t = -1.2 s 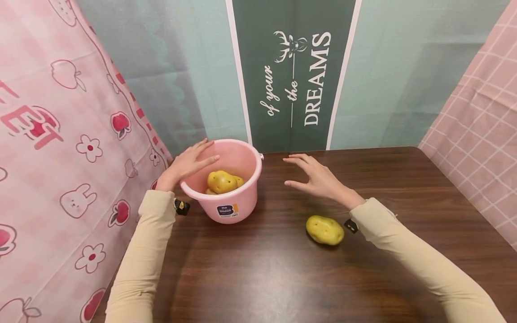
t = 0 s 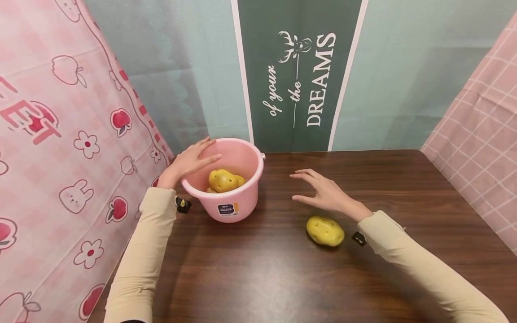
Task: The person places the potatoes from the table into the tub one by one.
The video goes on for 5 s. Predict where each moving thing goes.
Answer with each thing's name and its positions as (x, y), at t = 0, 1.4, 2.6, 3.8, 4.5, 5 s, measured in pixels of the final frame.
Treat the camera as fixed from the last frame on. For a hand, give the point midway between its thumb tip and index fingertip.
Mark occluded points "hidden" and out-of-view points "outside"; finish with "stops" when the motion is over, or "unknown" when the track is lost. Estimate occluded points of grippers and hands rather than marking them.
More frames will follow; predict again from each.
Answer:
right hand: (297, 188) (301, 199) (305, 212) (307, 223) (310, 229) (310, 232)

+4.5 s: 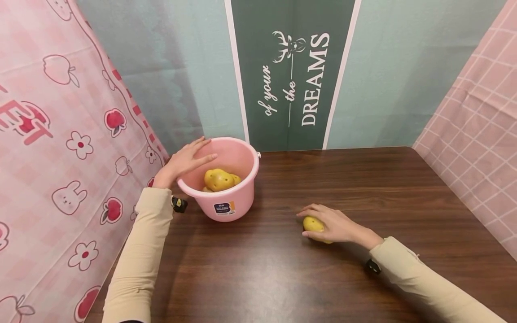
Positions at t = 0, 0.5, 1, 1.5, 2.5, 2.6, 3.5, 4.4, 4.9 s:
yellow potato: (321, 230) (320, 230) (319, 230) (318, 230) (317, 230) (316, 230) (314, 227) (312, 222) (311, 219)

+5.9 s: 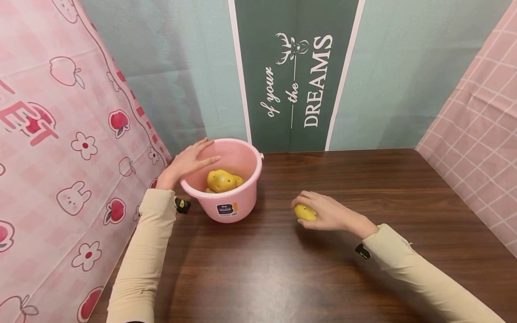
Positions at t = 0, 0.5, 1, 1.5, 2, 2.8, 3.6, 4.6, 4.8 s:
yellow potato: (311, 214) (309, 212) (307, 209) (305, 207) (303, 204) (300, 202) (295, 199) (285, 190) (282, 188)
right hand: (301, 217) (299, 215) (297, 211) (294, 209) (292, 208) (290, 205) (284, 201) (274, 193) (271, 189)

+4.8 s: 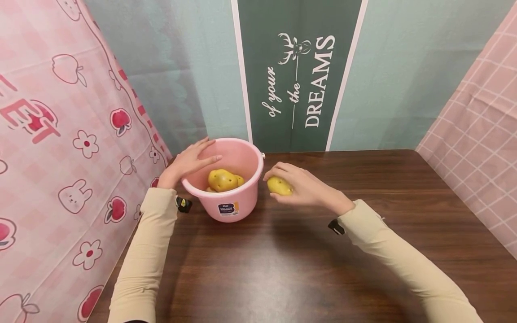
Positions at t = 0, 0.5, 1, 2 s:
yellow potato: (284, 188) (279, 180) (272, 176) (258, 166)
right hand: (273, 189) (267, 181) (261, 175) (246, 166)

